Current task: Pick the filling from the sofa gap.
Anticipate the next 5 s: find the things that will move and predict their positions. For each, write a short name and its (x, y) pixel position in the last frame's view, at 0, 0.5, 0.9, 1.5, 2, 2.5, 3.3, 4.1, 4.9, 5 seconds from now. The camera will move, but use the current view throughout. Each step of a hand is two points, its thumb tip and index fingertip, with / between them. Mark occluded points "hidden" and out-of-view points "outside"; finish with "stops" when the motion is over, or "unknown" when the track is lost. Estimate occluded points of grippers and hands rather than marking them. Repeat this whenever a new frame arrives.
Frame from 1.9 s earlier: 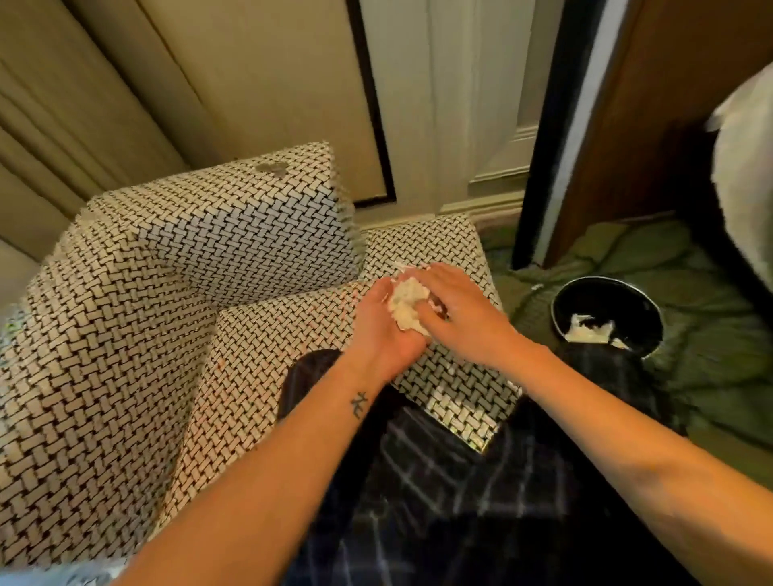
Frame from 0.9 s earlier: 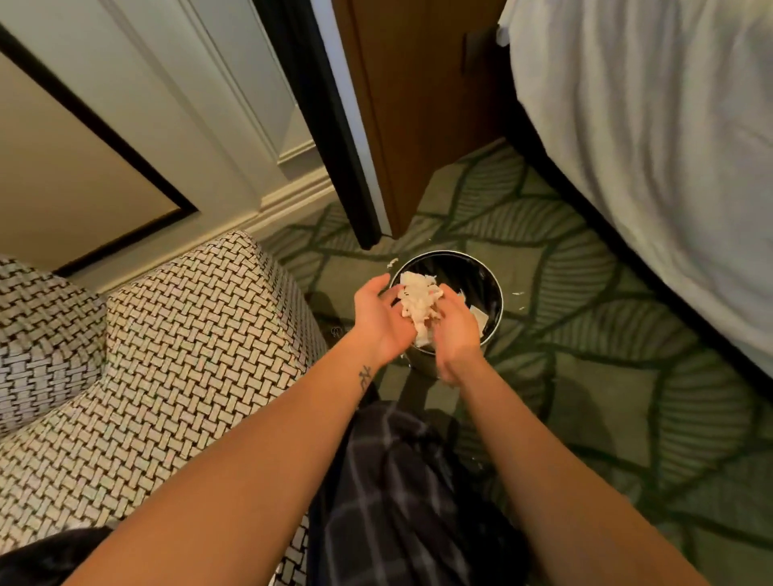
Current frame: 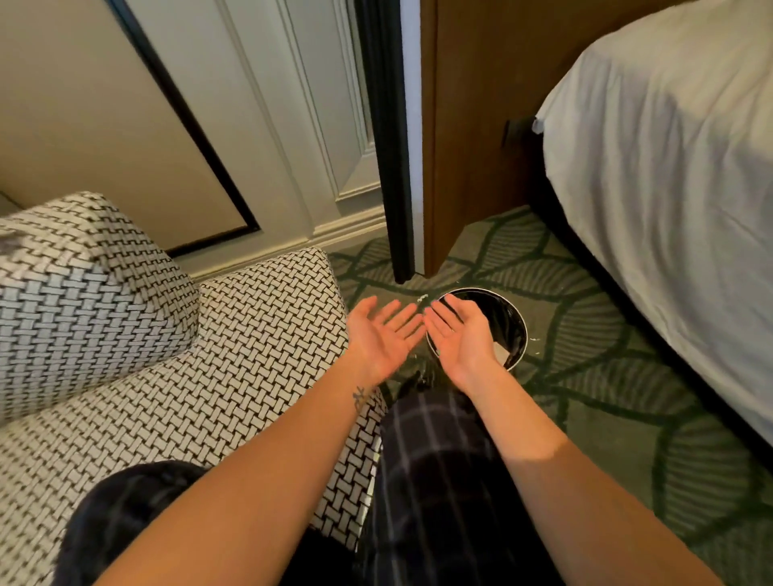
left hand: (382, 298)/(401, 304) (165, 354)/(214, 340) outside outside outside outside outside outside outside outside
right hand: (453, 303)/(442, 301) (252, 320)/(245, 310) outside outside outside outside outside outside outside outside

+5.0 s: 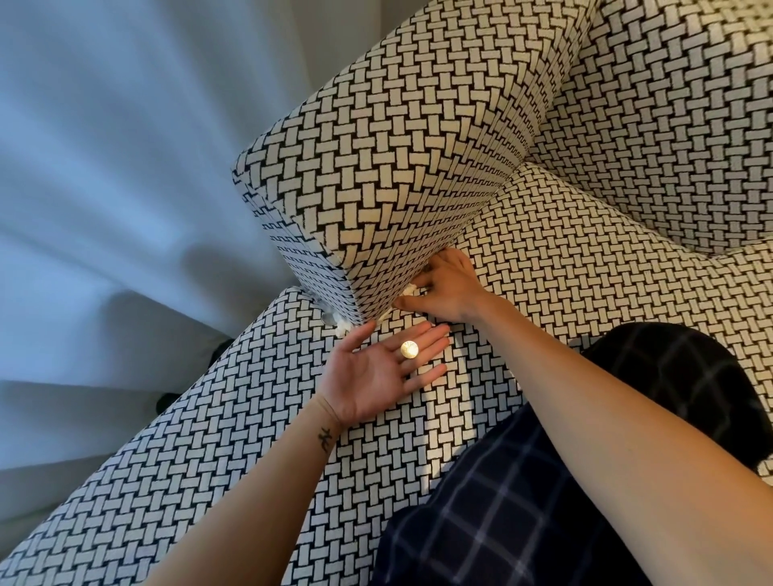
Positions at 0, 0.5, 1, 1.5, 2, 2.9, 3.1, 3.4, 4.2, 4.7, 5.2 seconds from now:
small wad of white filling: hidden (409, 294) (409, 290) (433, 276) (416, 336) (408, 351) (406, 353) (406, 354) (408, 352) (407, 346) (450, 340)
left hand: (387, 327)/(427, 341) (387, 327)/(427, 341) (390, 325)/(430, 338) (386, 326)/(426, 338) (395, 333)/(420, 334) (410, 339)/(434, 340) (409, 342)/(436, 343) (407, 340)/(433, 346) (405, 340)/(436, 341) (409, 341)/(431, 339) (445, 335)/(474, 334)
right hand: (392, 301)/(403, 293) (405, 301)/(406, 284) (398, 299)/(403, 293) (424, 286)/(420, 271) (412, 350)/(411, 317) (410, 303)/(406, 290) (390, 313)/(407, 299) (383, 314)/(399, 297) (394, 300)/(397, 296) (415, 320)/(407, 304) (444, 353)/(435, 312)

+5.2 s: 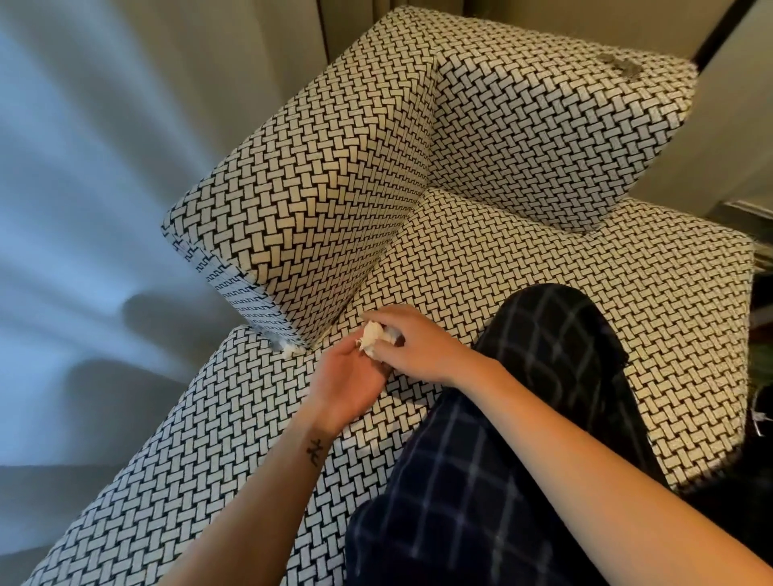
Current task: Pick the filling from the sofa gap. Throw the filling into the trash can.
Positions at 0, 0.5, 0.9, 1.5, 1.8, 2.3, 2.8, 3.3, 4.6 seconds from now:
silver coin: hidden (456, 277) (542, 236) hidden hidden hidden hidden hidden hidden
small wad of white filling: (376, 336) (471, 252) (589, 205) (651, 133) (677, 82) (692, 74) (720, 94) outside hidden
left hand: (371, 333)/(399, 328) (435, 256)/(477, 264) (551, 236)/(560, 231) (617, 105)/(624, 102) (642, 52)/(651, 48) (623, 53)/(633, 48) (670, 56)/(678, 40) outside outside
right hand: (368, 345)/(359, 314) (457, 256)/(448, 244) (581, 201)/(572, 185) (656, 125)/(648, 115) (686, 68)/(679, 62) (700, 59)/(692, 55) (734, 78)/(720, 76) outside outside

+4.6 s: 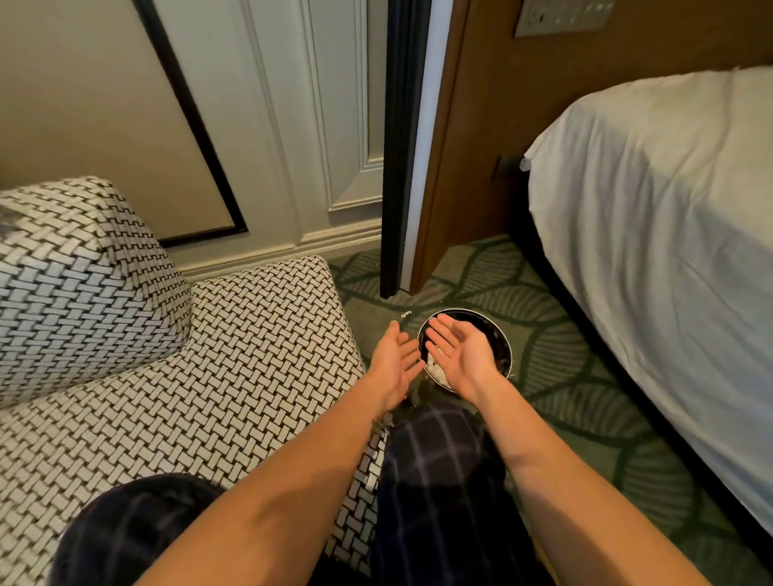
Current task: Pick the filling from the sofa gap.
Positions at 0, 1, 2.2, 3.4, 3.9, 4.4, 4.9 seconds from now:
left hand: (397, 322)/(409, 336) outside outside outside outside outside outside
right hand: (452, 325)/(435, 318) outside outside outside outside outside outside

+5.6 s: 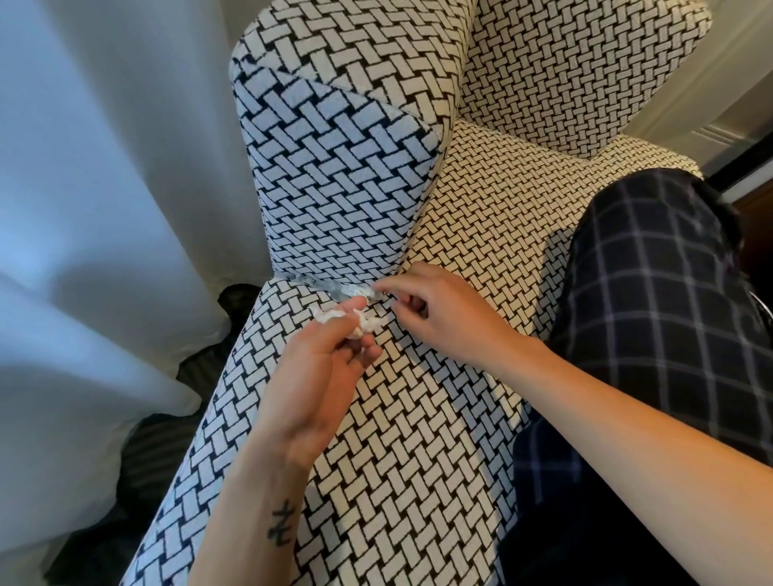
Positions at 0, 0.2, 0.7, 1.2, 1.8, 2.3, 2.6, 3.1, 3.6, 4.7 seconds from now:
bunch of white filling scraps: (350, 320) (347, 332) (349, 340) (346, 339) (350, 342) (353, 341) (354, 337) (319, 329) stops
left hand: (357, 318)/(371, 299) (351, 334)/(362, 300) (340, 325)/(357, 297) (334, 321)/(353, 293) (334, 324)/(355, 295) (335, 323)/(356, 298) (345, 313)/(370, 296) (304, 320)/(310, 288) (294, 319)/(307, 289) (298, 320)/(313, 292)
right hand: (391, 307)/(370, 286) (398, 292)/(397, 285) (385, 293)/(404, 282) (387, 291)/(386, 282) (390, 301)/(394, 297) (404, 293)/(392, 272) (352, 314)/(340, 291) (371, 310)/(356, 277) (362, 287)/(360, 288) (366, 290)/(376, 297)

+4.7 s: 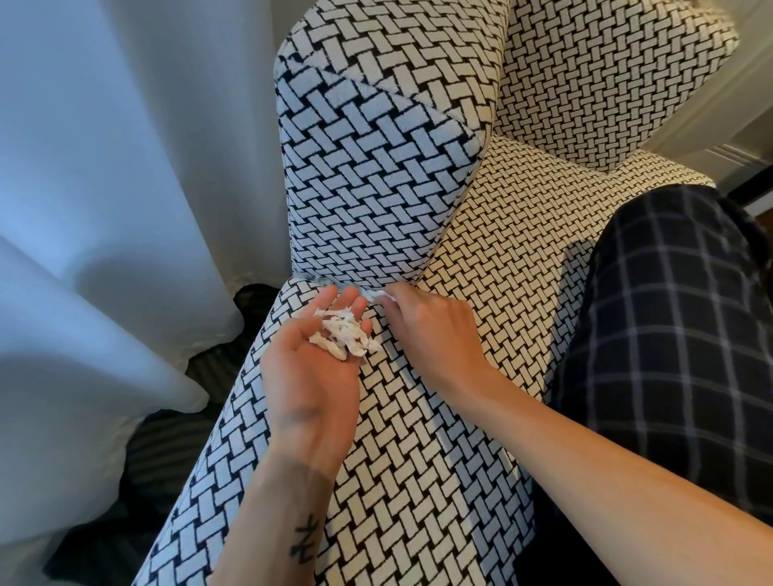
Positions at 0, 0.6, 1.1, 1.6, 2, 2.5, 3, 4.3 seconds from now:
bunch of white filling scraps: (344, 335) (334, 335) (339, 334) (343, 325) (324, 334) (337, 330) (339, 332) (291, 313)
left hand: (321, 321)/(336, 293) (250, 318)/(329, 292) (266, 319)/(334, 295) (287, 312)/(344, 291) (303, 313)/(345, 290) (275, 309)/(337, 288) (260, 315)/(338, 291) (253, 303)/(295, 284)
right hand: (386, 294)/(396, 301) (402, 293)/(405, 290) (434, 269)/(436, 265) (386, 288)/(388, 292) (344, 332)/(336, 305) (399, 325)/(394, 295) (414, 281)/(412, 271) (372, 299)/(357, 265)

